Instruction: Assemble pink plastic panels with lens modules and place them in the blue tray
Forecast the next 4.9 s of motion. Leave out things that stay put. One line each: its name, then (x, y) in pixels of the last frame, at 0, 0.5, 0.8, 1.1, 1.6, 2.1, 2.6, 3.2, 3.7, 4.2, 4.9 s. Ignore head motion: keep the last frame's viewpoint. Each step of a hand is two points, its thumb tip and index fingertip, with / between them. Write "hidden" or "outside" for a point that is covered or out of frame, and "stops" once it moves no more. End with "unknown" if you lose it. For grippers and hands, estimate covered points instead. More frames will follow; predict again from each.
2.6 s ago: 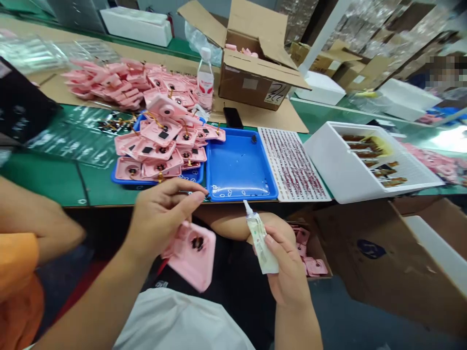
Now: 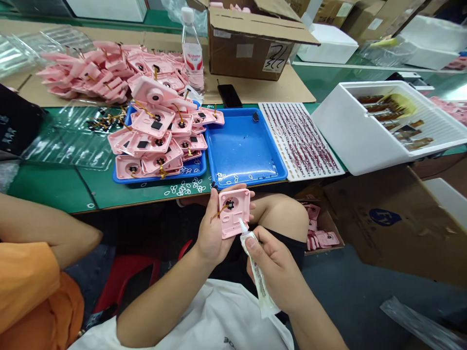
white glue tube: (258, 272) (258, 273) (258, 270) (257, 270) (258, 271) (257, 273) (254, 272) (251, 268) (251, 269) (248, 259) (247, 261)
pink plastic panel with lens module: (234, 213) (237, 213) (237, 213) (236, 213) (236, 214) (232, 212) (232, 213) (229, 212) (224, 208) (221, 204) (225, 206)
left hand: (217, 184)/(244, 187) (220, 185)/(246, 188) (221, 187)/(247, 189) (220, 187)/(245, 188) (217, 191)/(244, 189) (214, 189)/(242, 188) (213, 190)/(242, 188) (211, 186)/(239, 185) (206, 183)/(232, 182) (204, 180)/(231, 180) (210, 181)/(236, 182)
right hand: (246, 236)/(250, 255) (246, 235)/(251, 255) (246, 231)/(250, 254) (245, 231)/(249, 253) (244, 230)/(250, 253) (243, 230)/(249, 254) (241, 230)/(247, 253) (239, 230)/(246, 252) (239, 231)/(244, 253) (235, 226)/(246, 246) (233, 227)/(246, 249)

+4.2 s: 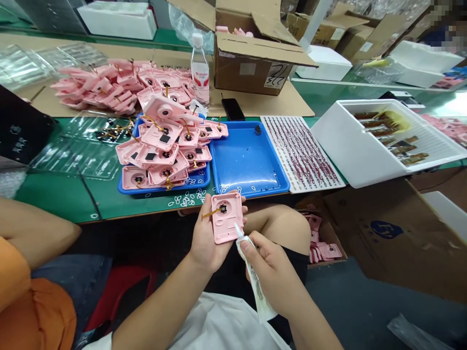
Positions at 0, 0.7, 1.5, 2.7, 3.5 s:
white glue tube: (254, 275) (254, 277) hidden (264, 158) (254, 199)
pink plastic panel with lens module: (227, 217) (232, 220) (219, 199) (222, 176) (230, 199)
small black square piece: hidden hidden hidden (240, 170) (235, 204)
left hand: (211, 193)/(236, 193) (218, 195)/(242, 195) (206, 184)/(224, 177) (208, 161)/(227, 156) (209, 176)/(242, 180)

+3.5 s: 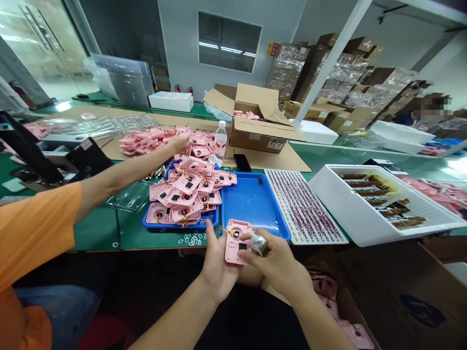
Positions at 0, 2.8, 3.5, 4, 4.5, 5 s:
white glue tube: (259, 245) hidden hidden (256, 280) (232, 318) (237, 321)

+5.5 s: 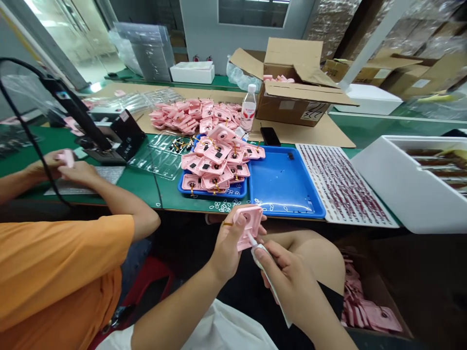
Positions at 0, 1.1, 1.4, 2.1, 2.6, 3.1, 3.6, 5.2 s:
white glue tube: (267, 274) (263, 271) (260, 272) (246, 264) (294, 155) (281, 158) (232, 210) hidden
pink plastic panel with lens module: (248, 227) (246, 227) (244, 227) (226, 219) (197, 201) (178, 196) (194, 198) (203, 210)
small black square piece: hidden hidden hidden hidden hidden hidden (207, 200) (206, 212)
left hand: (243, 213)/(258, 212) (240, 211)/(255, 210) (238, 211)/(254, 211) (220, 201)/(234, 202) (193, 188)/(200, 188) (171, 182)/(184, 183) (186, 184)/(202, 181) (213, 208)/(215, 206)
right hand: (254, 247)/(264, 273) (251, 246)/(261, 271) (249, 246)/(257, 270) (237, 236)/(242, 258) (287, 156)/(290, 158) (279, 161)/(280, 162) (211, 205)/(222, 208) unknown

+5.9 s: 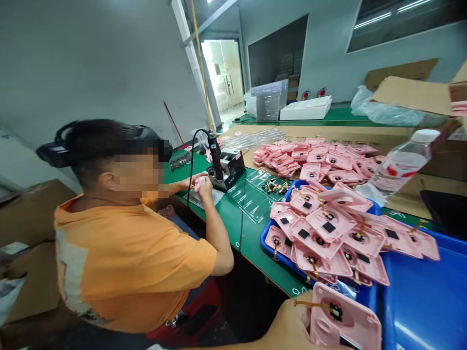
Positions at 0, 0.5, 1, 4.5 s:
white glue tube: hidden hidden outside (287, 274)
pink plastic panel with lens module: (344, 322) outside (362, 302) hidden
small black square piece: (349, 343) outside (374, 317) hidden
left hand: outside/(359, 320) (350, 325)/(334, 293) (353, 308)/(340, 278) (286, 324)/(284, 319)

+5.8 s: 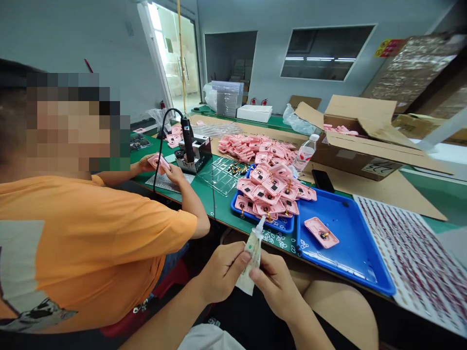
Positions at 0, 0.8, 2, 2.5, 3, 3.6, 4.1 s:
white glue tube: (251, 258) (299, 300) hidden hidden (322, 315) (303, 335) (311, 339)
pink plastic panel with lens module: (321, 232) (321, 232) (321, 232) (329, 233) (290, 253) (291, 266) (300, 273)
left hand: (249, 254)/(246, 271) (297, 284)/(292, 302) (320, 229)/(318, 222) (329, 224)/(322, 217) (287, 229)/(291, 237) (262, 219)/(301, 247) (275, 238)/(316, 262)
right hand: (247, 263)/(249, 279) (297, 297)/(307, 321) unknown

